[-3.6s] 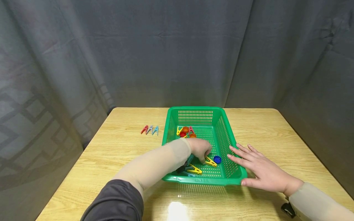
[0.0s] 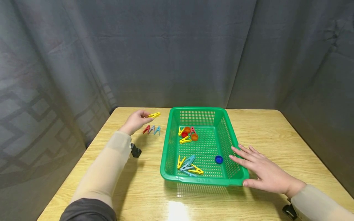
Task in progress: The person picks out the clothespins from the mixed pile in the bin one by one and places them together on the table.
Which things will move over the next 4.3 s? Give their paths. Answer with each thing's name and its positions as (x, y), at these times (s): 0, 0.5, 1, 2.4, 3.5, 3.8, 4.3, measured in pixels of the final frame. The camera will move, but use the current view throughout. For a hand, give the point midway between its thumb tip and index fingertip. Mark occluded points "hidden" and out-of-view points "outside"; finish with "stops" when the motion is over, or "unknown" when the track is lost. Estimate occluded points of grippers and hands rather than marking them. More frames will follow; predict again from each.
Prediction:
yellow clothespin: hidden (143, 120) (141, 126) (143, 128) (142, 129) (142, 129) hidden

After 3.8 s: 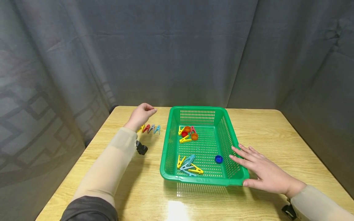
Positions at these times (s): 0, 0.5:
left hand: (156, 110) (174, 103)

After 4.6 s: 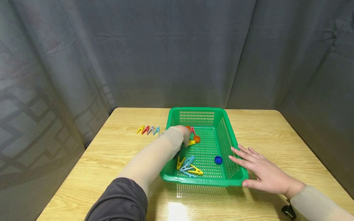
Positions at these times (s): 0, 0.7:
yellow clothespin: (191, 143) (200, 136)
left hand: (188, 146) (199, 136)

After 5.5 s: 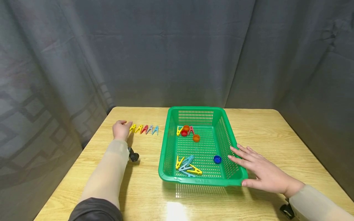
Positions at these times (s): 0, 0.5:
left hand: (129, 122) (155, 100)

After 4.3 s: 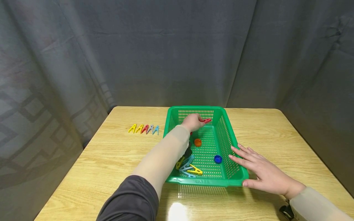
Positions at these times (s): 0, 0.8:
red clothespin: (207, 121) (213, 115)
left hand: (206, 125) (213, 116)

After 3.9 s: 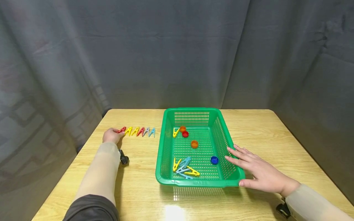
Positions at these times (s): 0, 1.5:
left hand: (121, 134) (163, 106)

